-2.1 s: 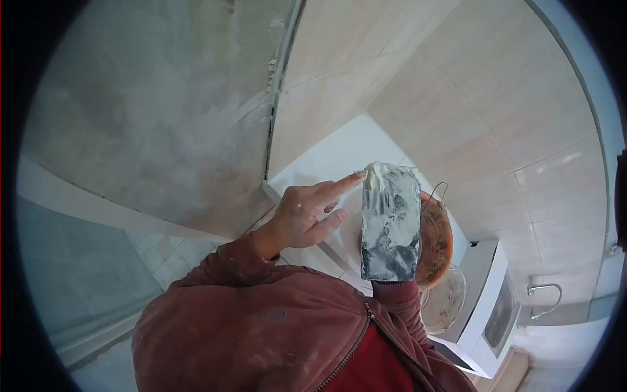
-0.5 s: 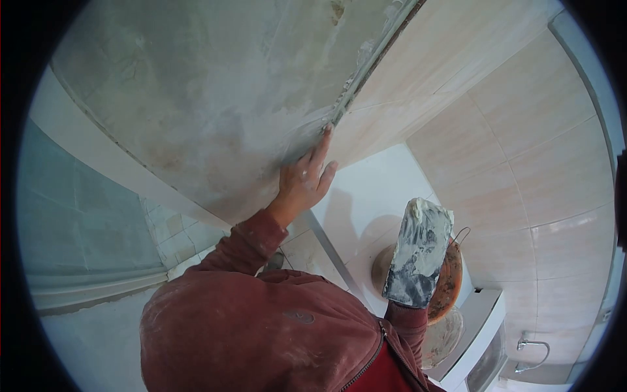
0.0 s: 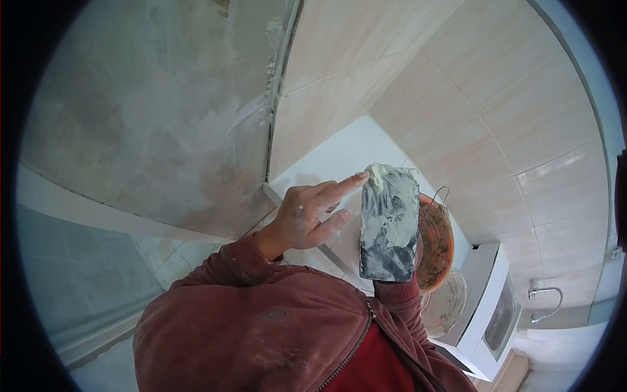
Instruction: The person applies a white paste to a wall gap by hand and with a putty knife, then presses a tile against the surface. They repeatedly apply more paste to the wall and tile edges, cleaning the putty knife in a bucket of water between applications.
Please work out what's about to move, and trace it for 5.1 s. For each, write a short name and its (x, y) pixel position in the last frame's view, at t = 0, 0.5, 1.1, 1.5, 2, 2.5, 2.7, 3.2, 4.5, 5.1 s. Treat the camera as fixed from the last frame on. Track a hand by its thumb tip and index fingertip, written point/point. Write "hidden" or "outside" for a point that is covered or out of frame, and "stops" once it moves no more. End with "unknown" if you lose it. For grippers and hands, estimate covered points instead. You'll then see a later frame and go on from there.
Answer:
left hand: (343, 209)/(355, 170) (320, 203)/(317, 169) (284, 160)/(263, 121) (284, 155)/(268, 118) (281, 159)/(266, 122) (336, 211)/(363, 204) (338, 238)/(356, 199) (360, 235)/(371, 184) unknown

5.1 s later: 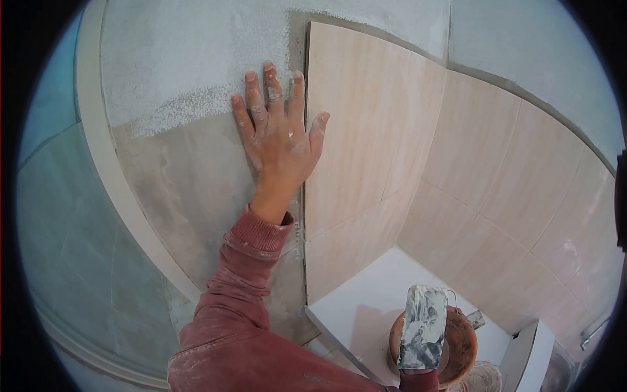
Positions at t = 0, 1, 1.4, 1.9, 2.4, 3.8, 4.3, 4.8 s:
left hand: (321, 116)/(293, 85) (316, 130)/(299, 95) (330, 129)/(307, 91) (370, 292)/(380, 258) (393, 306)/(415, 278) (314, 141)/(287, 99) (315, 124)/(293, 94) (316, 127)/(293, 94)
right hand: (431, 324)/(425, 310) (437, 326)/(426, 310) (438, 330)/(430, 309) (429, 335)/(424, 316) (434, 323)/(432, 302) (442, 336)/(437, 311) stops

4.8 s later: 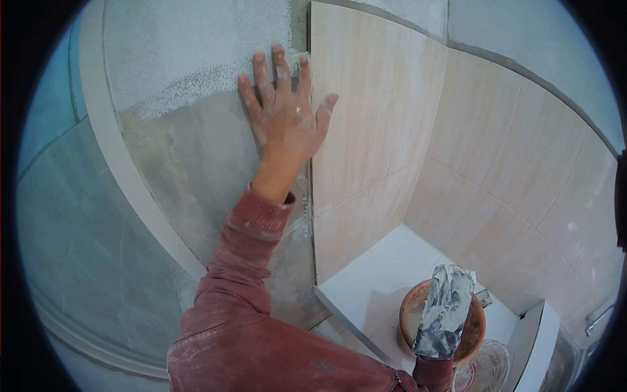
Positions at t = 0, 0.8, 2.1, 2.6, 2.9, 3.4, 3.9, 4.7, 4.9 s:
left hand: (329, 97)/(304, 64) (420, 280)/(433, 250) (318, 77)/(302, 40) (305, 89)/(294, 55) (322, 123)/(313, 88) (422, 284)/(445, 261) (426, 289)/(447, 265) (411, 286)/(437, 267) (334, 131)/(307, 89)

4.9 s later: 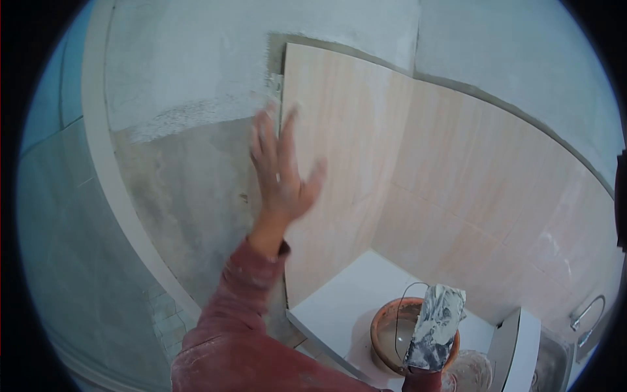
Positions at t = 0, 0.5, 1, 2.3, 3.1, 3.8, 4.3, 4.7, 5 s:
left hand: (316, 158)/(294, 113) (293, 104)/(283, 71) (277, 108)/(272, 73) (264, 128)/(275, 93) (409, 311)/(435, 283) (322, 156)/(301, 103) unknown
right hand: (440, 323)/(433, 310) (443, 329)/(439, 315) (446, 327)/(444, 313) (442, 330)/(448, 315) (437, 327)/(431, 313) (427, 340)/(431, 320) (434, 336)/(448, 320) (445, 335)/(451, 320) (446, 334)/(448, 316)

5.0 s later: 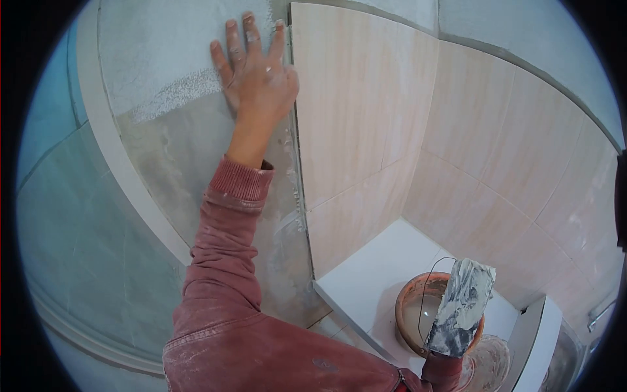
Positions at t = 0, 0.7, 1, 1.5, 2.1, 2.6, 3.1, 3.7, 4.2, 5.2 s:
left hand: (279, 66)/(278, 28) (297, 115)/(303, 72) (270, 63)/(286, 30) (279, 105)/(297, 86) (416, 270)/(440, 243) (442, 287)/(470, 263) (364, 157)/(353, 109) (307, 62)/(298, 21) (293, 61)/(288, 19) (307, 156)/(308, 119)
right hand: (471, 317)/(476, 298) (482, 323)/(483, 302) (478, 322)/(481, 302) (471, 312)/(485, 296) (471, 313)/(467, 293) (467, 315)/(461, 298) (474, 319)/(480, 294) unknown

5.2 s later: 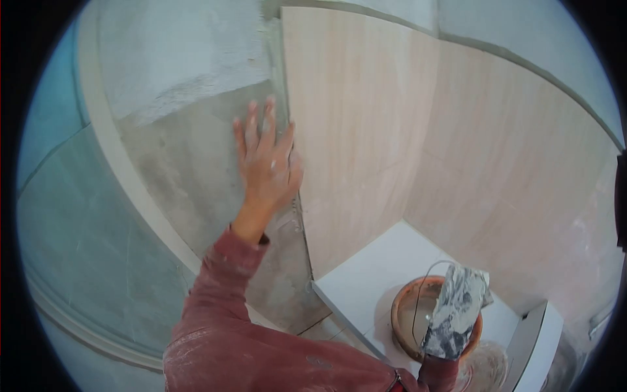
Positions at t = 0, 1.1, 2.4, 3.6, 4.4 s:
left hand: (289, 153)/(289, 117) (445, 317)/(468, 278) (292, 52)/(288, 9) (292, 83)/(289, 42) (297, 161)/(298, 116)

